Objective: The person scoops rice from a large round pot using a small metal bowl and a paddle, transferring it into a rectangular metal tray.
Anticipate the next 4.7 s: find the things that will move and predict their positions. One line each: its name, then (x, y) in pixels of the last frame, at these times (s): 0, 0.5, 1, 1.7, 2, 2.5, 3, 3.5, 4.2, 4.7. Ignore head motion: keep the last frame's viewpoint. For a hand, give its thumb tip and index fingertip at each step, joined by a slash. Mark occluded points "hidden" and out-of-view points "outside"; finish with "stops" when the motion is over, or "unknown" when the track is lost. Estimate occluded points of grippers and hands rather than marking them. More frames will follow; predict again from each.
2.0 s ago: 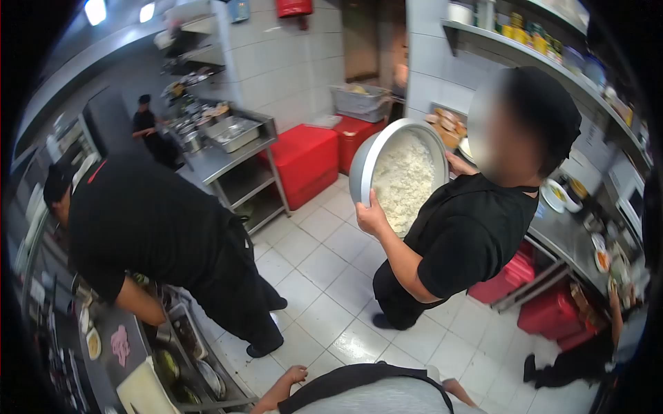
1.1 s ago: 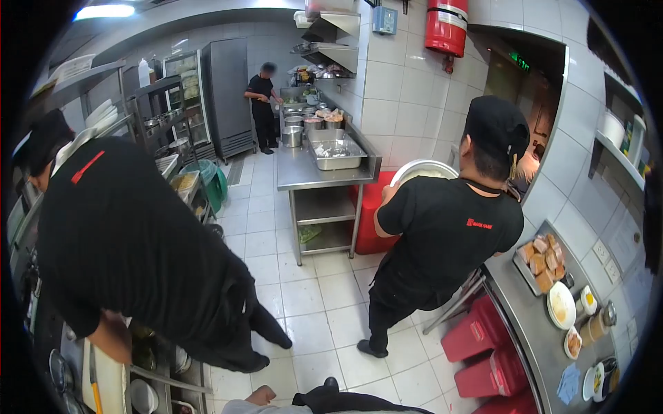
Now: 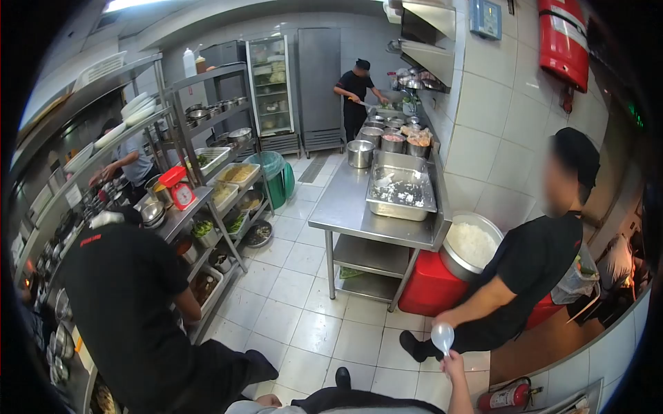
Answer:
white plastic rice paddle: (443, 339) (439, 300) hidden hidden hidden hidden (446, 199) (468, 227) (489, 242) (486, 233)
white serving spoon: hidden (385, 179) (385, 179) (396, 177) (399, 175) (358, 145) stops
left hand: (280, 406)/(283, 402) (354, 276)/(355, 272) (392, 184)/(393, 181) (392, 175)/(391, 176) (397, 175)/(396, 175) (353, 138)/(350, 139) (350, 136)/(345, 132) (430, 147)/(433, 141) (459, 192)/(461, 190) (433, 217)/(430, 221)
right hand: (446, 357)/(442, 357) (439, 313)/(437, 314) (449, 209)/(448, 206) (448, 207)/(451, 203) (447, 207)/(451, 202) (444, 199)/(447, 194) (446, 203)/(450, 198) (467, 231)/(465, 237) (488, 244)/(486, 245) (483, 234)/(483, 236)

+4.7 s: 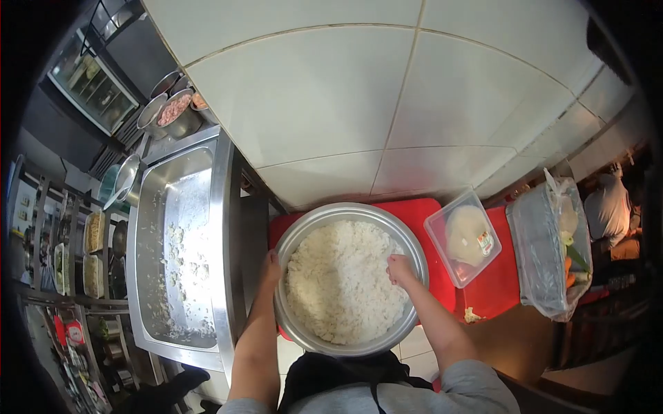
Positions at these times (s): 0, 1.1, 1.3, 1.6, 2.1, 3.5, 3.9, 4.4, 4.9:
white plastic rice paddle: (395, 256) (343, 279) (364, 264) (405, 236) (374, 220) (338, 272) (341, 286) (334, 290) (354, 299)
white serving spoon: (117, 195) (117, 195) (117, 195) (117, 195) (117, 195) (117, 195) (106, 279) (144, 280) hidden
large round metal rice pot: (350, 279) (352, 264) stops
left hand: (276, 255)/(276, 255) (292, 289)/(289, 285) (286, 269)/(277, 264) (287, 254)/(277, 248) (284, 259)/(269, 255) (112, 206)/(108, 195) (116, 287)/(111, 276) (109, 203)/(107, 207) (121, 200)/(120, 205)
right hand: (388, 260)/(387, 266) (357, 276)/(360, 276) (377, 270)/(378, 271) (407, 244)/(405, 251) (377, 228)/(378, 228) (342, 286)/(348, 283) (346, 294)/(354, 295) (339, 299)/(348, 304) (357, 310)/(362, 311)

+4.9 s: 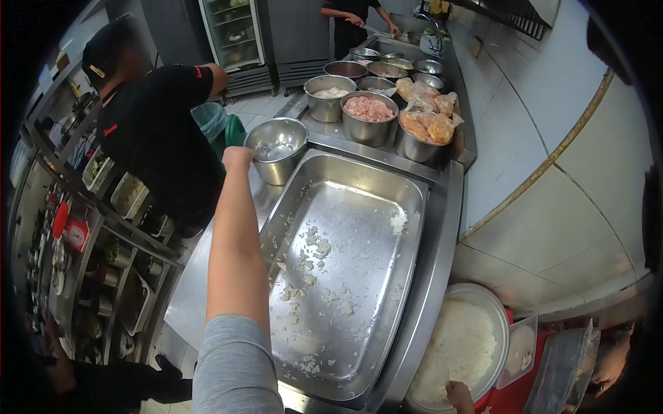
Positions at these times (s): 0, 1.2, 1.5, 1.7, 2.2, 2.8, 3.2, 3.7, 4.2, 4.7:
white plastic rice paddle: (446, 376) (487, 383) (482, 373) (480, 362) (465, 343) (453, 343) (465, 346) (526, 353) (483, 366) (456, 368)
small metal bowl: (276, 141) (475, 323) (460, 320) (458, 316) (455, 313) (454, 319) (455, 334) (489, 351) (360, 355) (339, 303)
left hand: (250, 155)/(244, 159) (469, 325)/(493, 314) (452, 332)/(470, 316) (448, 327)/(465, 310) (444, 328)/(454, 305) (444, 333)/(453, 307) (448, 347)/(446, 315) (471, 380)/(473, 363) (343, 398)/(340, 353) (306, 318)/(345, 285)
right hand: (447, 385)/(447, 387) (484, 393)/(480, 395) (479, 379)/(476, 380) (476, 366)/(472, 371) (462, 355)/(458, 356) (451, 357)/(448, 357) (465, 362)/(464, 357) (527, 366)/(521, 370) (481, 373)/(478, 379) (460, 379)/(460, 377)

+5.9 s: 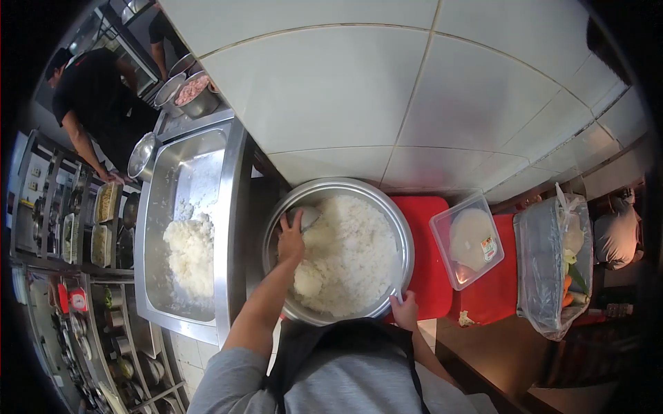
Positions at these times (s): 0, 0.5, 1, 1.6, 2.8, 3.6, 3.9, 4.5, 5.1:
white plastic rice paddle: (398, 284) (420, 257) (429, 238) (393, 213) (345, 234) (410, 235) (365, 233) (409, 253) (391, 254)
small metal bowl: (301, 219) (313, 228) (343, 222) (342, 224) (343, 230) (341, 238) (350, 235) (346, 237) (357, 238)
large round metal rice pot: (338, 253) (352, 252) (376, 250) stops
left hand: (298, 239)/(300, 212) (308, 246)/(304, 219) (338, 238)/(323, 214) (338, 240)/(321, 216) (336, 239)/(327, 232) (345, 232)/(337, 214) (351, 239)/(342, 211) (339, 243)/(327, 217) (345, 241)/(344, 215)
right hand: (396, 296)/(407, 292) (418, 274)/(420, 273) (432, 247)/(431, 246) (397, 219)/(400, 223) (353, 251)/(352, 249) (405, 253)/(403, 253) (366, 247)/(364, 233) (411, 271)/(410, 273) (385, 266)/(385, 274)

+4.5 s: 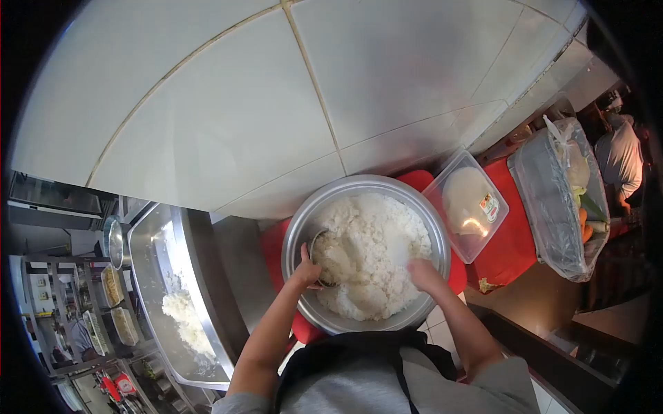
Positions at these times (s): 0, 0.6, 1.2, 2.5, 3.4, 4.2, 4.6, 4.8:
white plastic rice paddle: (401, 252) (384, 255) (340, 253) (399, 286) (186, 364) (185, 348) (176, 334) (148, 331)
small metal bowl: (328, 258) (340, 254) (332, 257) (157, 368) (137, 353) (152, 366) (148, 384) (134, 384)
left hand: (322, 268)/(302, 243) (328, 262)/(319, 234) (327, 266)/(310, 241) (166, 399)/(165, 380) (149, 367)/(129, 354) (170, 380)/(145, 370) (169, 394)/(144, 385) (156, 397)/(132, 391)
right hand: (408, 270)/(409, 272) (381, 270)/(384, 277) (348, 269)/(349, 271) (404, 305)/(404, 301) (197, 365)/(195, 358) (190, 345)/(191, 342) (179, 336)/(182, 331) (158, 342)/(156, 332)

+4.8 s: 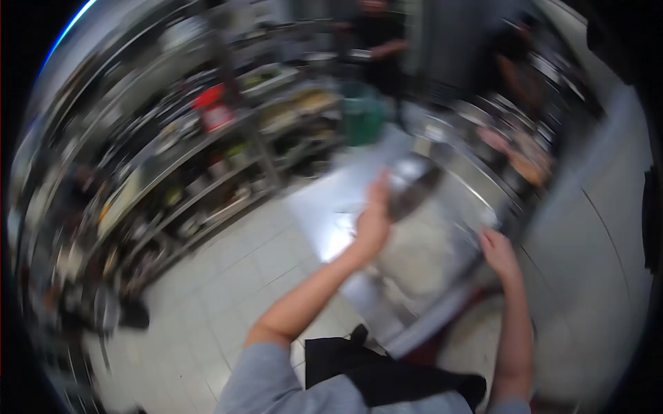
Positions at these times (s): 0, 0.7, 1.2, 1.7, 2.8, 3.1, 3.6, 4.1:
white plastic rice paddle: (487, 223) (455, 392) (472, 359) (477, 353) (492, 350) (535, 353) (549, 270) (460, 208)
small metal bowl: (410, 185) (501, 340) (486, 337) (479, 338) (487, 341) (519, 348) (516, 258) (453, 191)
left hand: (383, 212)/(386, 174) (488, 341)/(510, 331) (475, 341)/(491, 325) (479, 343)/(478, 318) (483, 343)/(485, 326) (510, 350)/(511, 341) (498, 263)/(503, 266) (439, 195)/(457, 178)
right hand: (482, 235)/(481, 228) (454, 398)/(450, 402) (468, 365)/(462, 368) (471, 364)/(468, 366) (483, 364)/(485, 360) (525, 377)/(528, 370) (549, 304)/(551, 291) (461, 230)/(462, 226)

